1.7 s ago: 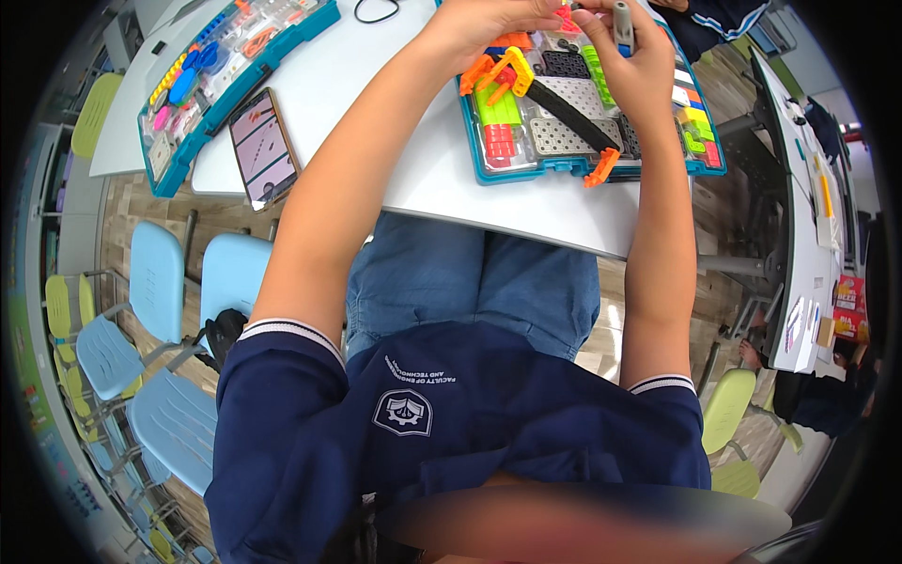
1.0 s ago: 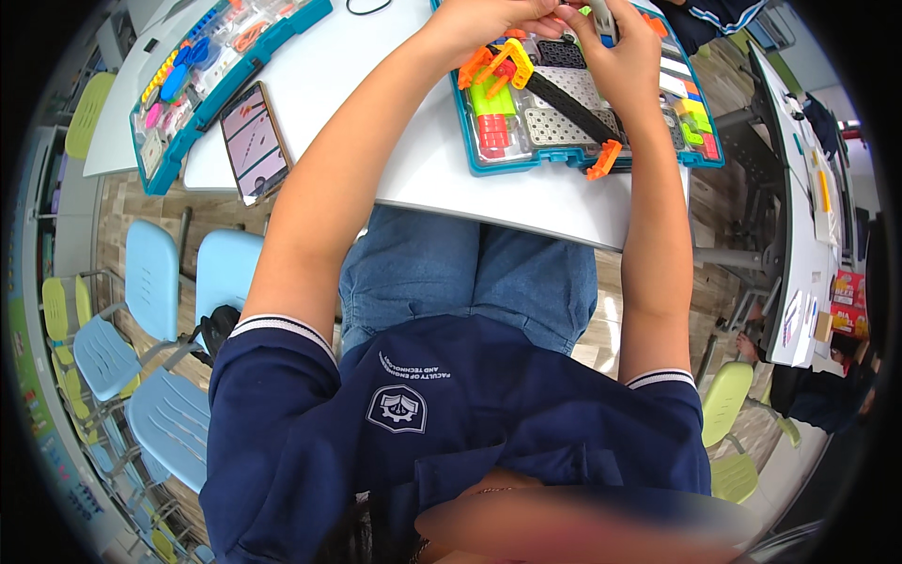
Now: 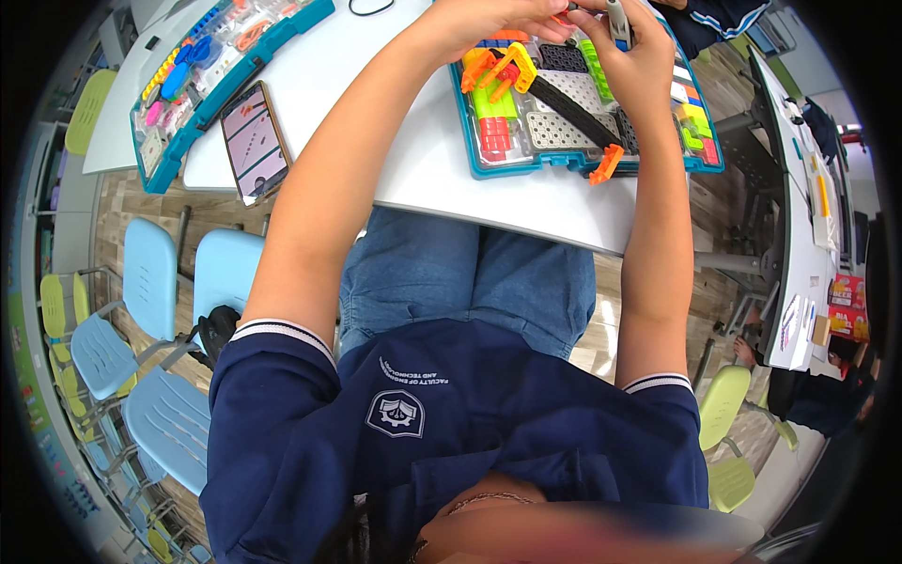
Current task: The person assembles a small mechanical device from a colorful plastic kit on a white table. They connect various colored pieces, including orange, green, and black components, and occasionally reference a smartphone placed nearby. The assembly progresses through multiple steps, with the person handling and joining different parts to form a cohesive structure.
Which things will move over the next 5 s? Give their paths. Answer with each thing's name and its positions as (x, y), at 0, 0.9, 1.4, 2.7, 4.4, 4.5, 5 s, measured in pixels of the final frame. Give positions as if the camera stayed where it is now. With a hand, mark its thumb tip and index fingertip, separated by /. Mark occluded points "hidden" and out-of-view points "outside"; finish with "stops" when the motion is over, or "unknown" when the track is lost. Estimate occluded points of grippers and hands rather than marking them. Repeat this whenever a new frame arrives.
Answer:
blue-handled gray pliers: (619, 25) (587, 32) (575, 35) (621, 25) (631, 32) (640, 32) (624, 60)
left hand: (556, 0)/(563, 10) (527, 7)/outside (531, 11)/outside (550, 16)/(547, 1) (554, 23)/(558, 7) (554, 21)/(556, 7) (558, 6)/outside
right hand: (573, 16)/(581, 8) (567, 39)/(577, 26) (555, 37)/(567, 23) (569, 14)/(576, 7) (586, 15)/(601, 9) (590, 11)/(607, 8) (605, 2)/(610, 6)

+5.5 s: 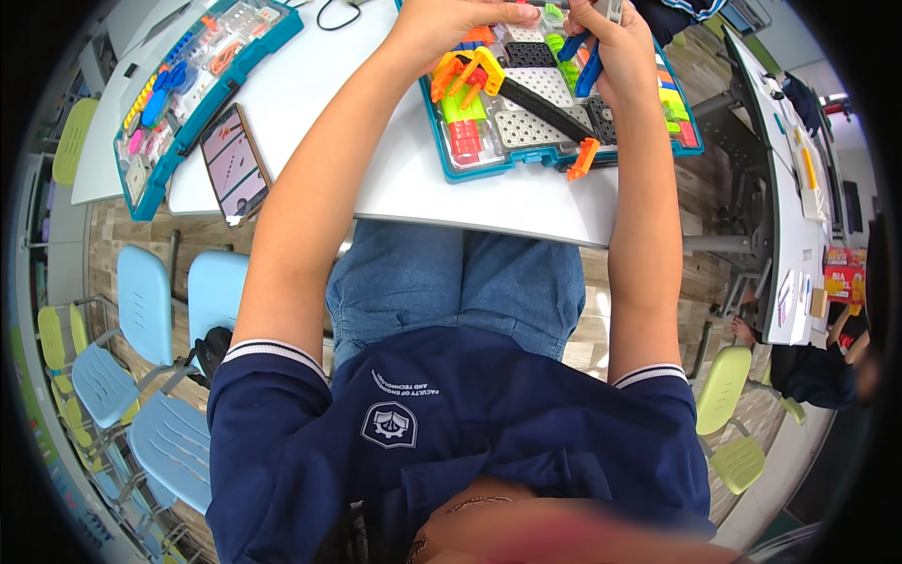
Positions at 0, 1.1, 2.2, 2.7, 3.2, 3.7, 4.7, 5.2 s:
blue-handled gray pliers: (592, 51) (603, 17) (598, 11) (595, 11) (594, 12) (596, 12) (609, 12) (613, 11)
left hand: (524, 11)/outside outside (230, 171)/(207, 144) (233, 184)/(214, 151) (235, 155)/(208, 125) (223, 79)/(222, 65) (175, 76)/(170, 67) (145, 113)/(145, 108)
right hand: outside/(569, 2) outside/(561, 7) outside/(558, 5) outside/(553, 5) (548, 2)/(549, 7) (549, 1)/(552, 4) outside outside

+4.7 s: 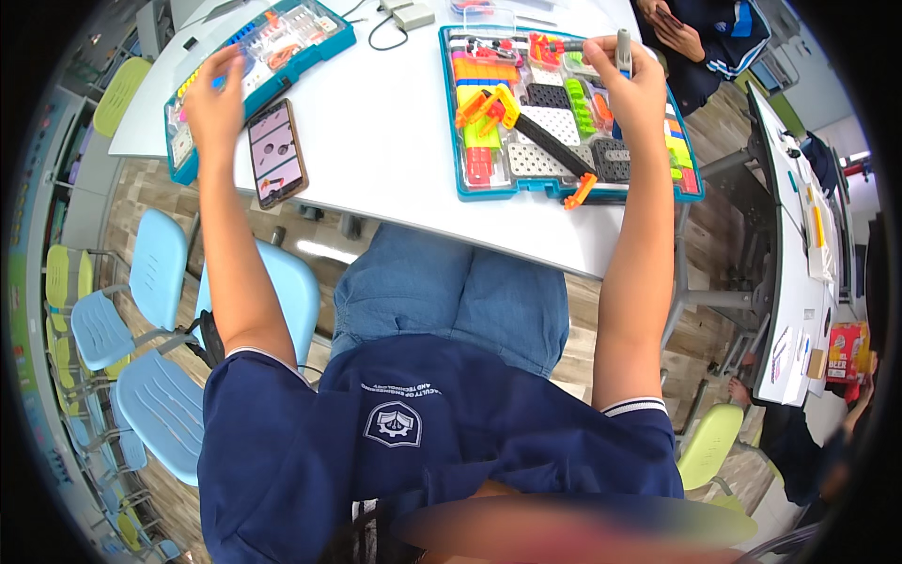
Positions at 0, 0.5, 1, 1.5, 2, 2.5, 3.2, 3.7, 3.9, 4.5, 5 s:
blue-handled gray pliers: (624, 61) (629, 60) (636, 63) (636, 63) (637, 63) (637, 64) (648, 59) (640, 60) (628, 61) (618, 64) (619, 64)
gray axle with red and black connectors: (569, 47) (573, 49) (584, 48) (585, 50) (585, 53) (587, 51) (601, 37) (600, 47) (591, 55) hidden hidden
black wheel with gray hub: hidden hidden hidden hidden hidden hidden hidden (553, 19) (550, 25) (562, 35) (572, 40)
left hand: (236, 61)/(232, 51) (197, 88)/(198, 84) (198, 91)/(191, 83) (189, 94)/(186, 90) (189, 88)/(182, 90) (192, 87)/(186, 89) outside (522, 5)/(535, 20) (526, 14)/(539, 23) (542, 23)/(552, 32) (567, 45)/(567, 43)
right hand: (581, 45)/(583, 45) (588, 45)/(591, 46) (595, 46)/(598, 48) (597, 47)/(600, 49) (596, 48)/(601, 50) (598, 47)/(602, 50) (612, 38)/(613, 45) (608, 35)/(610, 42) (593, 38)/(588, 41) (576, 47)/(574, 51) (578, 46)/(579, 57)

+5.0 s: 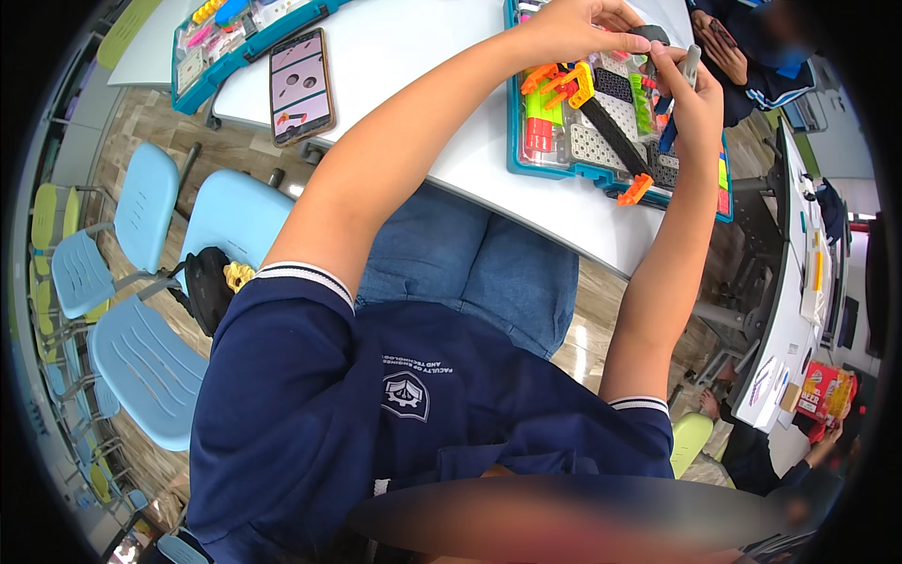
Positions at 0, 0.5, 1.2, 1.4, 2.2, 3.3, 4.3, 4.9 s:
blue-handled gray pliers: (688, 75) (692, 77) (696, 76) (697, 76) (700, 75) (694, 75) (692, 74) (708, 81)
black wheel with gray hub: (648, 38) (634, 50) (613, 67) stops
left hand: (641, 41)/(639, 38) (608, 68)/(615, 52) (415, 22)/(350, 13) (412, 9)/outside (362, 34)/(325, 17) (284, 112)/(274, 71) (350, 59)/(347, 46) (639, 46)/(635, 41)
right hand: (653, 46)/(648, 55) (657, 47)/(652, 54) (661, 46)/(657, 55) (662, 46)/(659, 55) (662, 46)/(660, 56) (657, 49)/(656, 60) (656, 49)/(656, 60) (673, 50)/(669, 48)

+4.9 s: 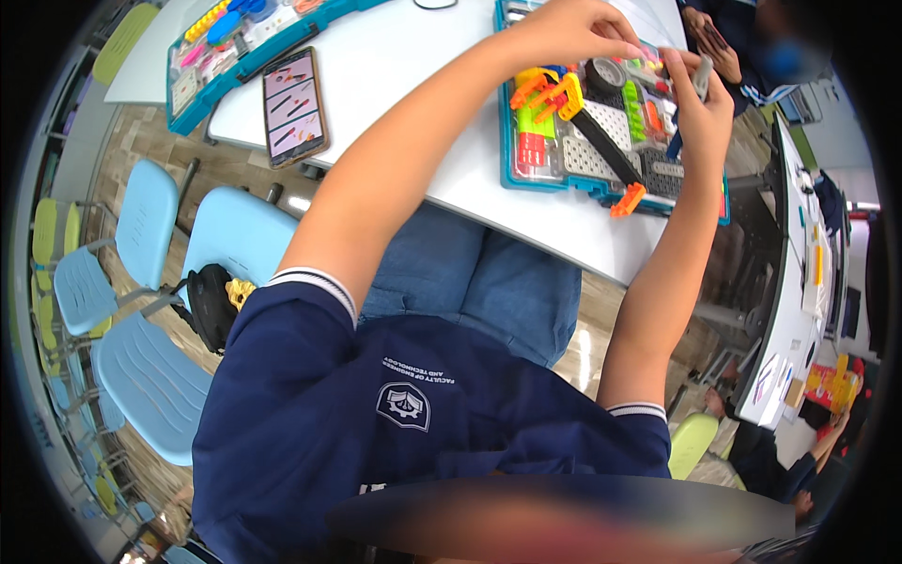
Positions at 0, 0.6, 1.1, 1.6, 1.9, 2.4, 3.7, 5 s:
blue-handled gray pliers: (700, 83) (669, 69) (669, 74) (675, 81) (686, 89) (691, 85) (695, 88) (682, 83)
left hand: (629, 51)/(625, 46) (627, 38)/(624, 46) (605, 20)/(600, 23) (603, 6)/(602, 13) (609, 14)/(607, 19) (602, 91)/(615, 45) (604, 65)/(605, 57) (593, 65)/(594, 58)
right hand: (664, 53)/(660, 51) (631, 47)/(633, 40) (630, 46)/(633, 50) (636, 58)/(638, 69) (653, 55)/(653, 65) (659, 72)/(657, 79) (669, 77)/(665, 80) (657, 78)/(660, 86)

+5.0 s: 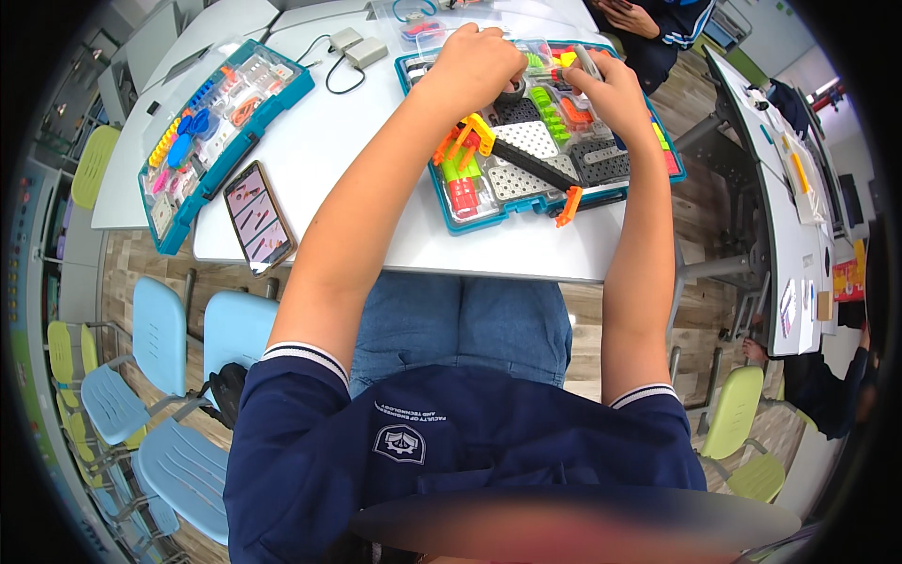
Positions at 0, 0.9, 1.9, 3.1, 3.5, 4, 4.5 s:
blue-handled gray pliers: (589, 65) (584, 70) (585, 65) (601, 94) stops
gray axle with red and black connectors: (550, 66) (548, 71) (546, 72) (566, 58) (564, 59) (566, 57) (559, 57)
left hand: (503, 85)/(503, 78) (491, 89)/(503, 81) (498, 77)/(495, 70) (524, 28)/(525, 26) (508, 13)/(508, 17) (512, 24)/(505, 16) (512, 27)/outside
right hand: (563, 71)/(572, 77) (557, 77)/(565, 82) (556, 73)/(562, 81) (570, 43)/(571, 54) (567, 44)/(569, 59) (573, 42)/(576, 54) (562, 44)/(565, 56)

